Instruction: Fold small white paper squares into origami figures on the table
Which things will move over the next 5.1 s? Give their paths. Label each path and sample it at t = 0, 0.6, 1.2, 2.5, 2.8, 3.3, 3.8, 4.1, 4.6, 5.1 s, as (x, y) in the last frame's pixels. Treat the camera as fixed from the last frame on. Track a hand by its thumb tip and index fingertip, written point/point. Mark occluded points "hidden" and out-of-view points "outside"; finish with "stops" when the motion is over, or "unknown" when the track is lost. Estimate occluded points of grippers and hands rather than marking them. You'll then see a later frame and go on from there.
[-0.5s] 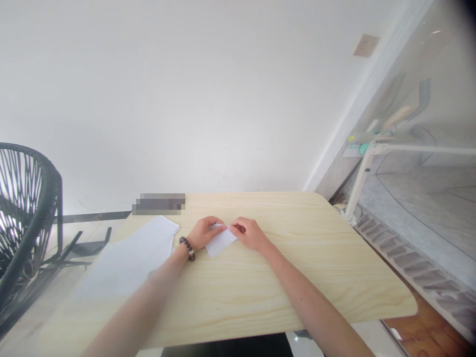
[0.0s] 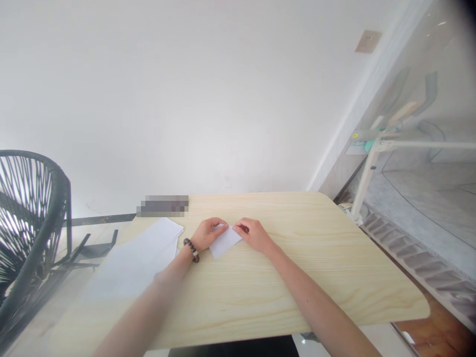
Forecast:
right hand: (237, 228)/(236, 232) (238, 230)/(236, 234) (240, 225)/(238, 229) (237, 227)/(236, 231) (238, 228)/(236, 232) (236, 231)/(235, 236) (238, 226)/(240, 235) (239, 225)/(240, 232) (240, 224)/(241, 232) (243, 221)/(242, 229)

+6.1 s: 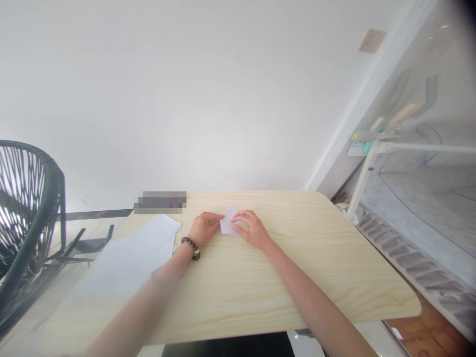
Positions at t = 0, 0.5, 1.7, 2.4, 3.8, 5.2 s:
left hand: (220, 223)/(225, 219) (224, 223)/(226, 219) (227, 233)/(234, 224) (226, 233)/(237, 226) (227, 234)/(236, 228) (226, 235)/(235, 229)
right hand: (235, 227)/(231, 223) (233, 231)/(229, 223) (241, 220)/(244, 221) (241, 220)/(247, 221) (252, 222)/(246, 215) (240, 226)/(246, 216)

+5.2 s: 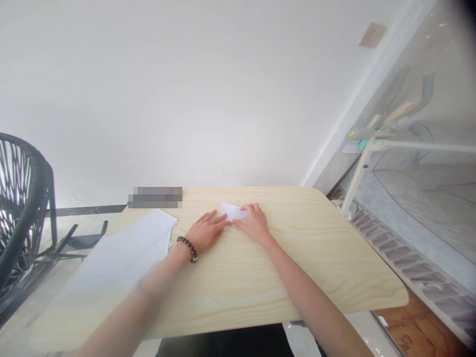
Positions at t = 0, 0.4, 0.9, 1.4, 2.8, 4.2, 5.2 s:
small folded white paper: (234, 212) (233, 213) (234, 213) (234, 213) (233, 214) (230, 215) (231, 223)
right hand: (236, 221)/(242, 211) (236, 222)/(242, 211) (243, 218)/(243, 210) (252, 217)/(243, 209) (251, 215)/(243, 210) (241, 218)/(241, 211) (236, 230)/(232, 213)

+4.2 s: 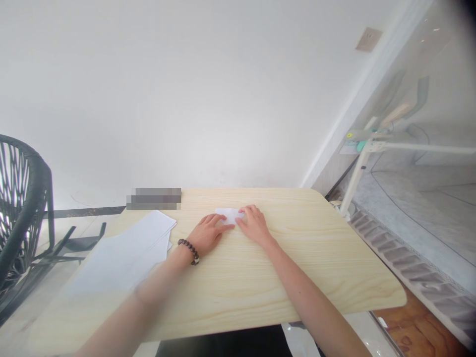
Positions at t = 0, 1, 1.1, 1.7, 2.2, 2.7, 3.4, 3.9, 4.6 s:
small folded white paper: (229, 216) (230, 224) (230, 224) (228, 221) (227, 226) stops
left hand: (221, 232)/(234, 227) (225, 231)/(226, 214) (225, 231)/(226, 213) (224, 229)/(224, 216) (219, 223)/(221, 220) (219, 223)/(220, 223) (220, 223)/(219, 223) (216, 220)/(215, 220) (215, 221)/(214, 220)
right hand: (240, 219)/(240, 212) (235, 231)/(231, 214) (235, 231)/(231, 214) (236, 224)/(233, 211) (237, 223)/(233, 213) (235, 223)/(232, 220) (233, 224)/(231, 224) (235, 222)/(231, 220) (236, 220)/(233, 219)

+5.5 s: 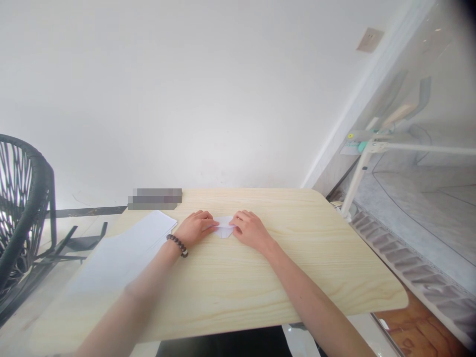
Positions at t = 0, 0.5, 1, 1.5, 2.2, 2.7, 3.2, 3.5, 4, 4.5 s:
left hand: (216, 228)/(219, 226) (219, 222)/(221, 218) (220, 224)/(221, 223) (218, 222)/(216, 226) (221, 222)/(220, 213) (224, 222)/(217, 207) (224, 223)/(219, 210) (224, 225)/(221, 212) (224, 223)/(223, 216) (222, 221)/(224, 215)
right hand: (237, 227)/(230, 226) (235, 222)/(227, 220) (233, 227)/(228, 223) (240, 221)/(239, 226) (235, 223)/(236, 223) (234, 222)/(235, 208) (231, 225)/(232, 210) (231, 224)/(230, 215) (231, 223)/(232, 215) (234, 219)/(236, 211)

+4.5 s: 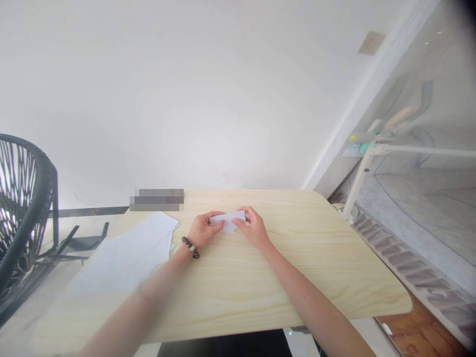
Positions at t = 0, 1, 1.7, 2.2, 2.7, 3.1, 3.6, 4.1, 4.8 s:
left hand: (224, 223)/(226, 216) (225, 223)/(223, 214) (223, 223)/(223, 218) (223, 222)/(227, 221) (222, 220)/(227, 221) (219, 215)/(222, 219) (220, 217)/(224, 216) (218, 219)/(217, 213) (218, 221)/(219, 223)
right hand: (236, 221)/(238, 213) (236, 223)/(237, 215) (243, 229)/(236, 213) (240, 220)/(239, 210) (243, 217)/(240, 210) (241, 219)/(239, 220) (243, 218)/(240, 223) (242, 219)/(241, 216) (242, 221)/(241, 222)

